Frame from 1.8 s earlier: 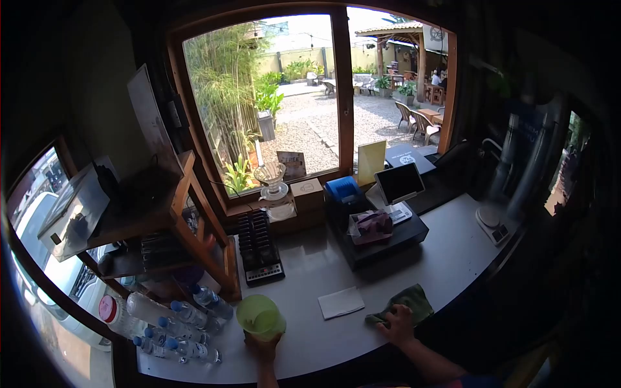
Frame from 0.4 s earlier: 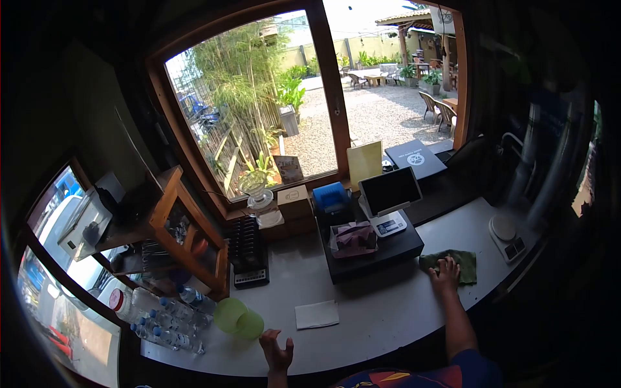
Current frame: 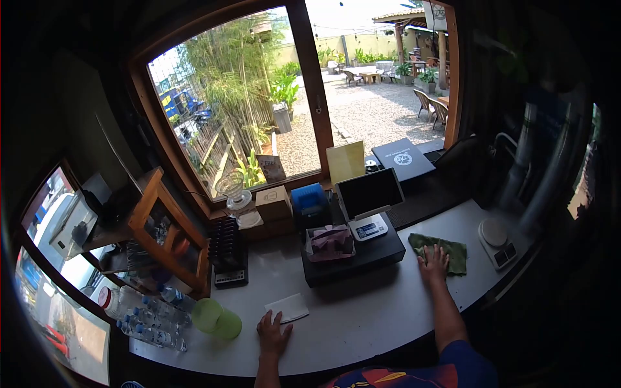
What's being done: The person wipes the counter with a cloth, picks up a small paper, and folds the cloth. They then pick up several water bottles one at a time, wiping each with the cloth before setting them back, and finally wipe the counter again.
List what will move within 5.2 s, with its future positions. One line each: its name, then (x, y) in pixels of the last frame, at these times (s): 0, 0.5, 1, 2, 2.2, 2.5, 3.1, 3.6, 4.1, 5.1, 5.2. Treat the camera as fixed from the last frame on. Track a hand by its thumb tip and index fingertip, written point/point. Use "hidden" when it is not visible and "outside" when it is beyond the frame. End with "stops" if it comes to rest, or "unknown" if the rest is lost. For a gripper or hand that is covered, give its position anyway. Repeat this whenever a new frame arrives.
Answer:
green cloth: (441, 253) (435, 271) (347, 311) (386, 318) (392, 306) (407, 298) (418, 292) (417, 290) stops
green plastic cup: (215, 320) (215, 320) (215, 320) (217, 324) (217, 323) (253, 337) (338, 306) stops
white paper napkin: (287, 308) (280, 304) (280, 305) (280, 305) (280, 305) (280, 305) (280, 305) (287, 297) (285, 284) (330, 241) (330, 241)
left hand: (293, 326)/(279, 314) (292, 324)/(273, 310) (279, 331)/(267, 321) (234, 338)/(209, 326) (235, 335)/(210, 324) (273, 351)/(241, 338) (352, 328)/(323, 308) (289, 312)/(282, 307) (278, 284)/(279, 285) (296, 288)/(290, 284) (272, 312)/(265, 310)
right hand: (419, 259)/(427, 247) (412, 279)/(419, 265) (327, 331)/(324, 315) (365, 330)/(366, 315) (379, 320)/(378, 306) (403, 303)/(401, 293) (420, 295)/(415, 292) (415, 297)/(411, 294) stops

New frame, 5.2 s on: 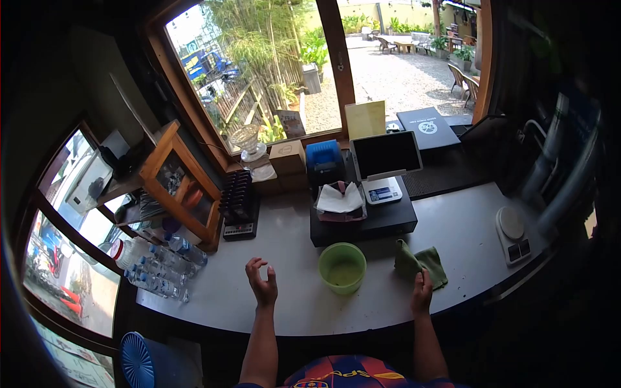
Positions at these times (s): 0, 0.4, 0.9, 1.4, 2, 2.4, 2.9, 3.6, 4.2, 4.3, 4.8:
green cloth: (420, 265) (418, 281) (217, 310) (219, 286) (218, 277) (250, 283) (253, 268) (303, 269) (293, 269) (293, 269) (279, 276)
water bottle with light blue cap: (165, 287) (165, 287) (175, 288) (227, 295) (245, 283) (248, 272) (254, 271) (261, 238) (295, 183) stops
left hand: (271, 267)/(265, 264) (176, 300)/(157, 302) (192, 296)/(180, 286) (238, 301)/(240, 286) (262, 299)/(263, 282) (262, 290)/(266, 275) (262, 293)/(273, 280) (273, 251)/(268, 234) (304, 200)/(292, 184) (295, 211)/(284, 201) (185, 298)/(185, 296)
right hand: (420, 273)/(415, 272) (446, 299)/(444, 280) (245, 326)/(230, 301) (211, 285)/(224, 268) (209, 276)/(210, 269) (240, 291)/(246, 259) (243, 282)/(240, 255) (283, 280)/(287, 257) (276, 275)/(287, 254) (278, 274)/(289, 256) (276, 269)/(284, 258)

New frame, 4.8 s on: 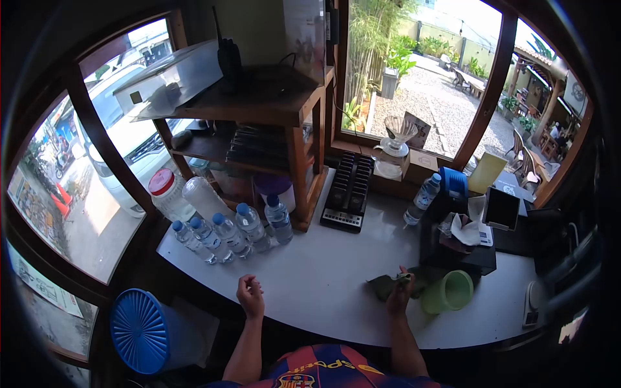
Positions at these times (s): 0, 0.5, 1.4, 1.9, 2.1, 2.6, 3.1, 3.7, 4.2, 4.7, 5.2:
green cloth: (393, 285) (354, 298) (383, 319) (377, 297) (377, 293) (384, 285) (364, 288) (384, 283) (379, 277) (383, 277) (381, 272)
water bottle with light blue cap: (193, 242) (197, 240) (269, 297) (319, 277) (316, 275) (310, 262) stops
left hand: (255, 280)/(254, 277) (214, 257)/(193, 243) (291, 309)/(278, 291) (329, 295)/(318, 276) (326, 292)/(312, 272) (315, 282)/(297, 265) (344, 316)/(356, 298) (360, 277)/(362, 268) (348, 314)/(351, 307) (360, 269)/(364, 262) (354, 275)/(355, 256)
right hand: (399, 279)/(400, 268) (368, 314)/(374, 296) (383, 301)/(385, 295) (399, 271)/(402, 268) (399, 264)/(403, 260) (348, 312)/(357, 305) (372, 299)/(368, 300) (433, 259)/(432, 249) (412, 307)/(414, 309) (413, 277)/(412, 274) (401, 289)/(413, 276)

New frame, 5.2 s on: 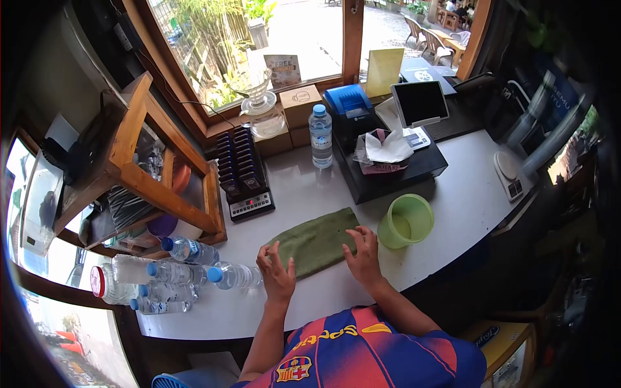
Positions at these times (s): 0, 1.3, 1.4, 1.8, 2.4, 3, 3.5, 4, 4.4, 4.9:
green cloth: (313, 243) (316, 257) (317, 259) (319, 267) (318, 272) (317, 263) (312, 270) (317, 270) (319, 258) (313, 248)
left hand: (290, 261)/(276, 244) (288, 287)/(283, 293) (282, 288)/(281, 293) (293, 306)/(288, 309) (303, 313)/(298, 310) (315, 319)/(294, 291) (290, 319)/(288, 310) (299, 300)/(297, 299) (298, 241)/(291, 238) (259, 290)/(221, 292)
right hand: (347, 247)/(352, 229) (364, 254)/(364, 242) (364, 253)/(364, 241) (365, 256)/(365, 241) (325, 286)/(320, 258) (320, 302)/(312, 287) (325, 320)/(323, 313) (343, 290)/(343, 285) (335, 232)/(335, 227) (310, 269)/(303, 252)

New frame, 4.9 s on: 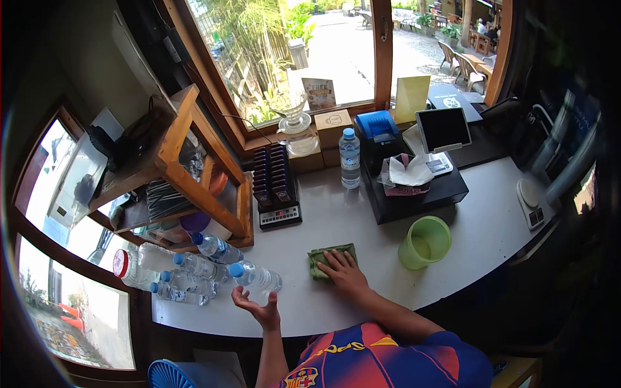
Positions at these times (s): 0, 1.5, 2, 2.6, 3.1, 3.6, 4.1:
green cloth: (332, 261) (312, 271) (304, 277) (293, 279) (308, 269) (321, 274) (321, 282)
water bottle with light blue cap: (256, 276) (310, 276) (315, 281) (304, 281) (316, 276) (320, 279) (314, 282)
left hand: (275, 292)/(240, 289) (328, 291)/(322, 273) (328, 296)/(323, 277) (329, 284)/(316, 269) (323, 298)/(327, 280) (320, 303)/(324, 279) (324, 293)/(321, 272)
right hand: (327, 280)/(322, 264) (299, 291)/(308, 265) (303, 294)/(291, 279) (286, 301)/(285, 261) (296, 301)/(309, 266) (300, 301)/(325, 268) (301, 296)/(314, 264)

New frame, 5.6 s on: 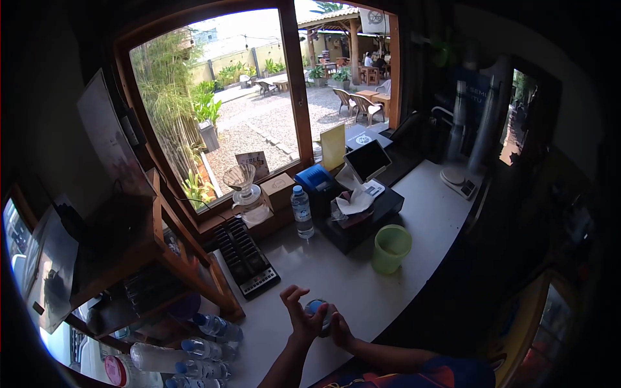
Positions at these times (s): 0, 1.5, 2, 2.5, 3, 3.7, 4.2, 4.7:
green cloth: (328, 318) (335, 320) (329, 312) (337, 281) (334, 281) (298, 312) (284, 356) (317, 321)
water bottle with light blue cap: (317, 313) (333, 323) (314, 331) (288, 227) (286, 220) stops
water bottle with light blue cap: (197, 384) (197, 384) (197, 384) (197, 384) (197, 384) (193, 385) outside (313, 328)
left hand: (325, 302)/(306, 291) (344, 326)/(319, 317) (336, 324)/(308, 322) (303, 235)/(277, 227) (309, 267)/(295, 261) (208, 384)/outside outside (341, 319)/(319, 311)
right hand: (337, 311)/(318, 309) (338, 322)/(313, 324) (337, 323)/(325, 316) (342, 293)/(332, 287) (339, 294)/(332, 286) (298, 325)/(293, 316) (286, 352)/(281, 357) (321, 338)/(304, 311)

